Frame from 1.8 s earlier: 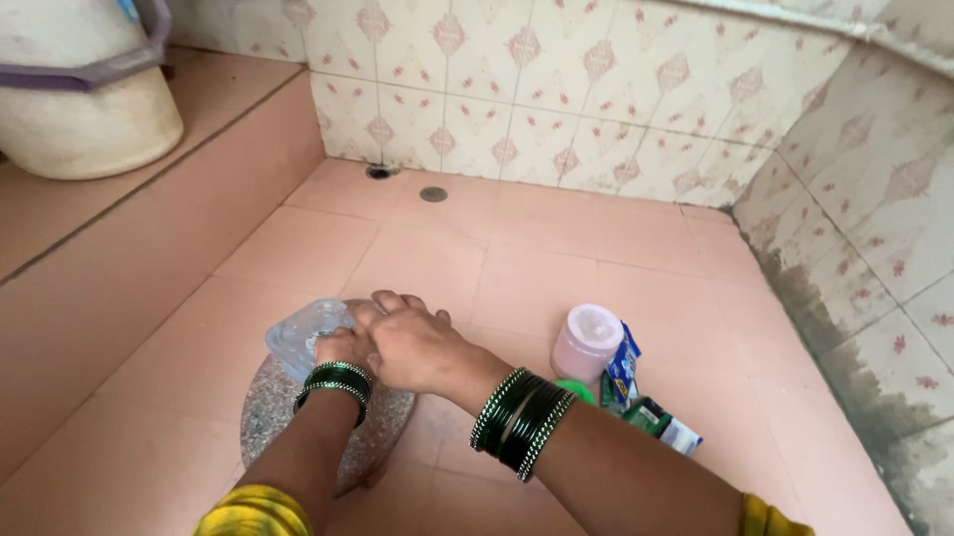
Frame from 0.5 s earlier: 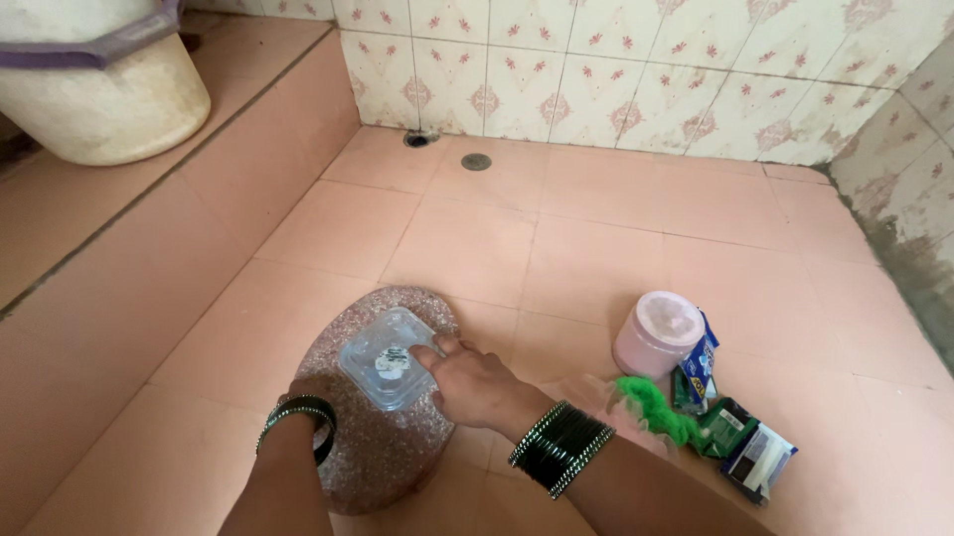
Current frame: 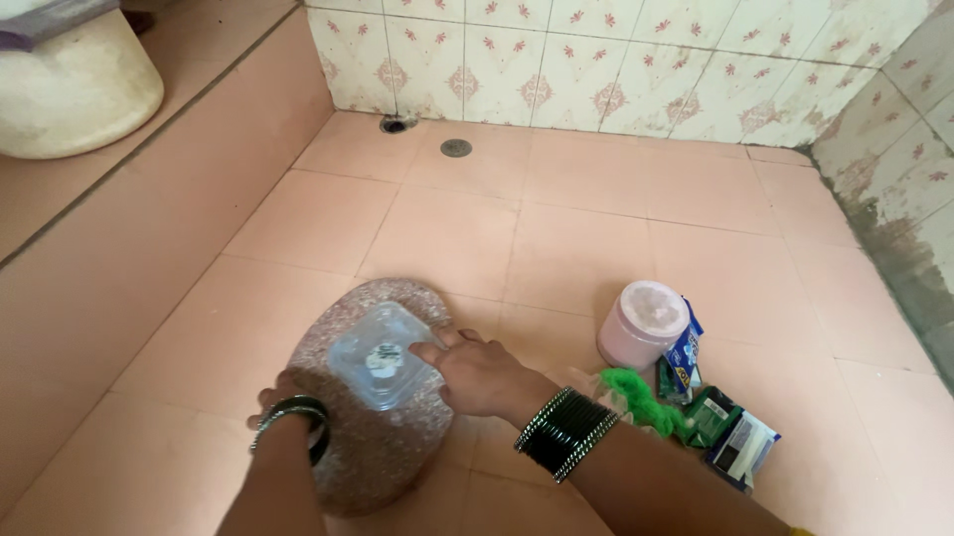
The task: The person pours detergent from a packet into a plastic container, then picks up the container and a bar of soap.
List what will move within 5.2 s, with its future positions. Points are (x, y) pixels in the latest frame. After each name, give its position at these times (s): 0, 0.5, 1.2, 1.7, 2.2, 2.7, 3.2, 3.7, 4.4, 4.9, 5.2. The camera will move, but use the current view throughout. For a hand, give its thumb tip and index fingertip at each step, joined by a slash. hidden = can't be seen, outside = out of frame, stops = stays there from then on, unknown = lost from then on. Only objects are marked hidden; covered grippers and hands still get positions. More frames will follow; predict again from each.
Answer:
clear plastic container: (383, 360) (466, 344) (530, 292) (765, 179) (780, 256) (772, 271) (767, 274) (722, 172) (695, 205) (582, 111) (439, 241)
clear plastic lid with sticker: (383, 354) (465, 338) (525, 281) (631, 155) (656, 225) (630, 232) (627, 227) (619, 129) (749, 100) (637, 186) (585, 264)
speckled oval stool: (371, 395) (439, 377) (466, 400) stops
left hand: (316, 400)/(279, 373) (399, 381)/(375, 357) (494, 272)/(463, 246) (568, 139)/(553, 62) (601, 324)/(622, 89) (583, 310)/(626, 120) (581, 312)/(632, 139) (598, 229)/(512, 110) (620, 231)/(523, 127) (575, 152)/(459, 87) (472, 251)/(373, 245)
right hand: (449, 392)/(414, 346) (503, 399)/(471, 353) (549, 336)/(540, 234) (638, 80)/(644, 11) (647, 135)/(620, 96) (635, 167)/(611, 119) (626, 176)/(611, 133) (627, 163)/(635, 84) (752, 17)/(721, 71) (698, 122)/(671, 139) (624, 194)/(615, 207)

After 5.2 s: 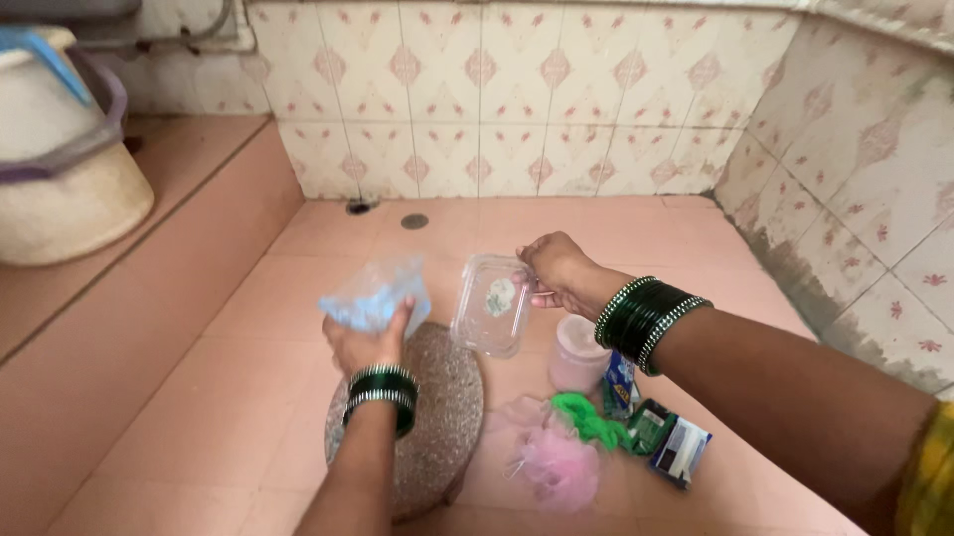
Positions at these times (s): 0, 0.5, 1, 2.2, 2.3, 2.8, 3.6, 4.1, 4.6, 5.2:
clear plastic container: (379, 298) (386, 404) (389, 408) (392, 404) (391, 410) (418, 416) (427, 408) stops
clear plastic lid with sticker: (493, 304) (496, 346) (486, 344) (450, 364) stops
left hand: (412, 305)/(335, 310) (429, 421)/(347, 409) (402, 452)/(340, 426) (356, 427)/(353, 426) (357, 430)/(353, 431) (387, 416)/(380, 431) (525, 269)/(522, 275) (564, 292)/(572, 265) (569, 303)/(574, 293) (589, 387)/(580, 342)
right hand: (520, 251)/(518, 261) (503, 325)/(511, 322) (499, 328)/(504, 322) (495, 341)/(509, 319) (501, 340)/(515, 317) (541, 328)/(550, 310) (584, 275)/(578, 278) (579, 277)/(584, 267) (621, 288)/(611, 281) (629, 359)/(606, 338)

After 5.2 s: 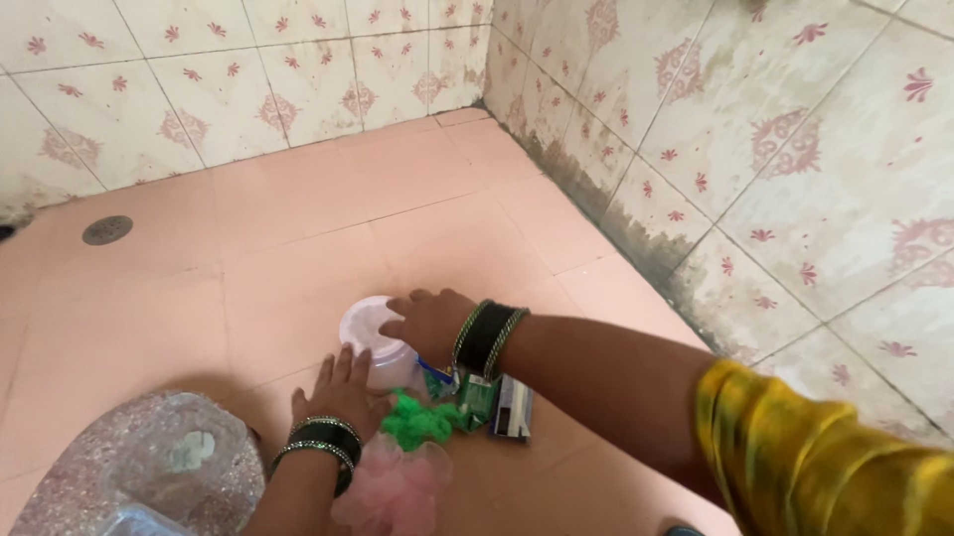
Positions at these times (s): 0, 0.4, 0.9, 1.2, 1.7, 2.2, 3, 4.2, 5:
blue Surf Excel detergent packet: (434, 375) (434, 375) (434, 375) (428, 353) (432, 361) (432, 332) outside outside outside
left hand: (386, 395)/(360, 341) (396, 413)/(372, 352) (402, 401)/(385, 334) (405, 403)/(386, 332) (405, 406)/(385, 336) (417, 388)/(382, 311) outside outside outside
right hand: (418, 346)/(385, 330) (420, 327)/(401, 311) (435, 329)/(407, 307) (424, 342)/(395, 320) (429, 337)/(429, 336) (423, 287)/(423, 287) (104, 359)/(52, 287) (176, 359)/(177, 345) (168, 331)/(185, 311)

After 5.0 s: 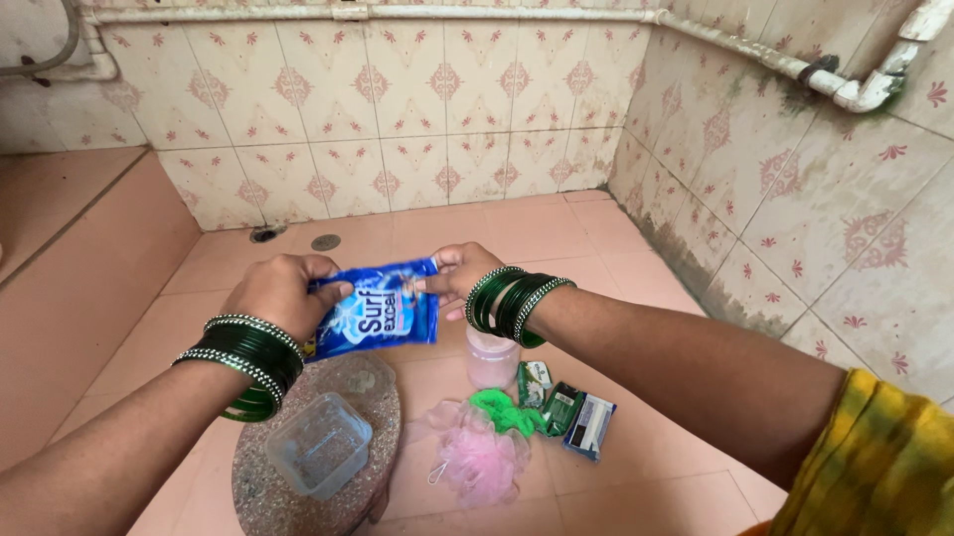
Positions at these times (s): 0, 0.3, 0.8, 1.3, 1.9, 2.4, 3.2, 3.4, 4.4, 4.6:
clear plastic container: (320, 445) (320, 445) (320, 445) (320, 445) (320, 445) (343, 443) (364, 399) (349, 352) (421, 313) (420, 312)
blue Surf Excel detergent packet: (373, 310) (353, 273) (369, 282) (367, 265) (392, 260) (390, 303) (395, 266) (397, 227) (464, 224) (450, 221)
left hand: (347, 293)/(342, 288) (331, 257)/(331, 262) (356, 258)/(360, 276) (353, 261)/(351, 267) (336, 313)/(321, 321) (328, 407)/(324, 406) (322, 368)/(315, 368) (308, 320)/(312, 314) (369, 290)/(380, 281) (373, 290)/(380, 281)
right hand: (417, 285)/(421, 280) (412, 280)/(417, 289) (399, 261)/(381, 295) (387, 259)/(387, 252) (411, 258)/(410, 246) (408, 298)/(414, 278) (413, 261)/(415, 240) (416, 221)/(409, 207) (481, 215)/(483, 210) (468, 214)/(472, 203)

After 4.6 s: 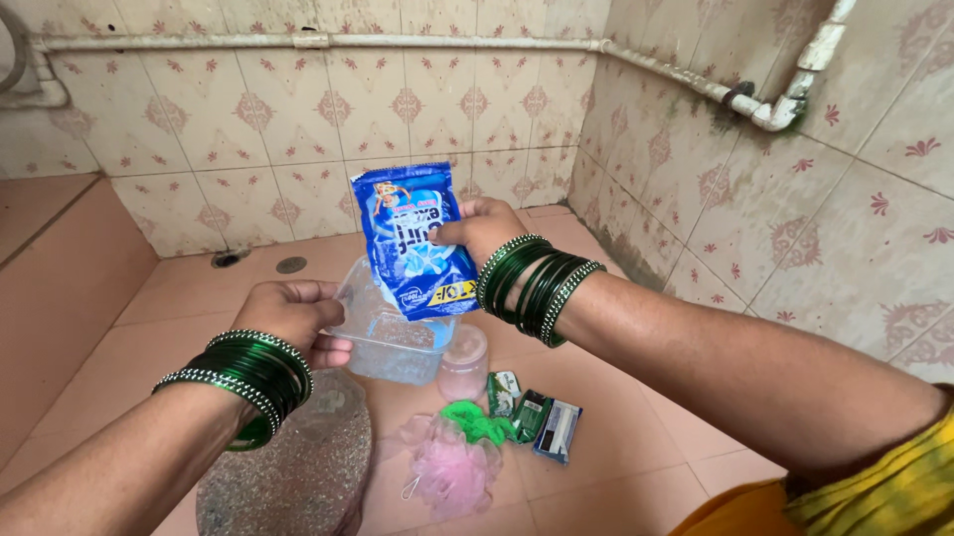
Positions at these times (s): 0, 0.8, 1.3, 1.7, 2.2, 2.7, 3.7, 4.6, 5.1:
blue Surf Excel detergent packet: (414, 241) (403, 237) (402, 239) (406, 236) (400, 238) (400, 241) (387, 241) stops
left hand: (342, 309)/(348, 301) (342, 314)/(352, 303) (343, 316)/(353, 304) (342, 320)/(354, 308) (343, 322)/(353, 309) stops
right hand: (431, 234)/(435, 224) (421, 238)/(432, 214) (420, 241)/(433, 214) (424, 240)/(437, 213) (421, 244)/(428, 207) (420, 246)/(427, 214) (408, 254)/(410, 220) (405, 256)/(406, 223) (402, 259)/(406, 225)

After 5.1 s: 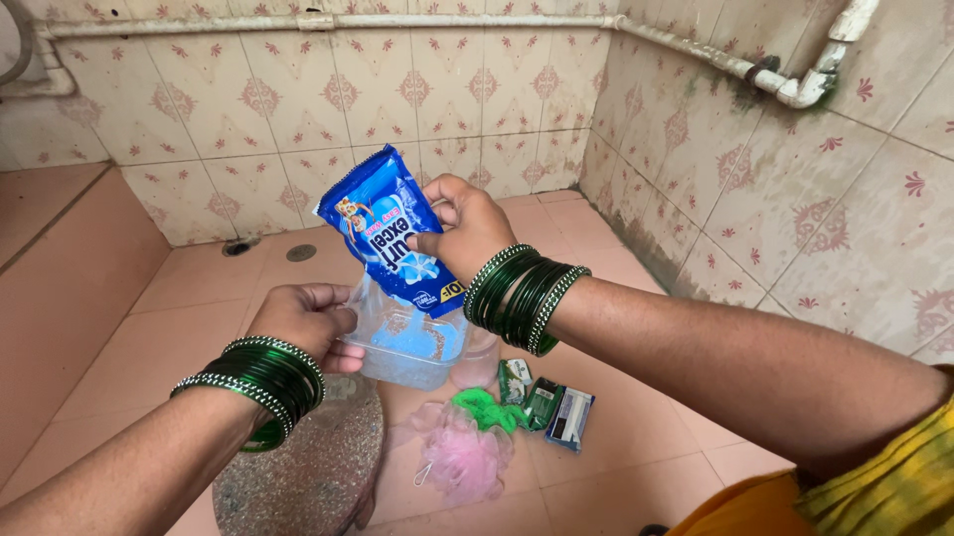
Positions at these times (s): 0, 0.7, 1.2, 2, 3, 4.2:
blue Surf Excel detergent packet: (391, 231) (396, 231) (397, 239) (403, 239) (410, 224) (400, 228)
right hand: (410, 245)/(414, 210) (416, 243)/(420, 210) (409, 233)/(421, 220) (418, 226)/(425, 215) (426, 212)/(433, 200) (412, 215)/(418, 207)

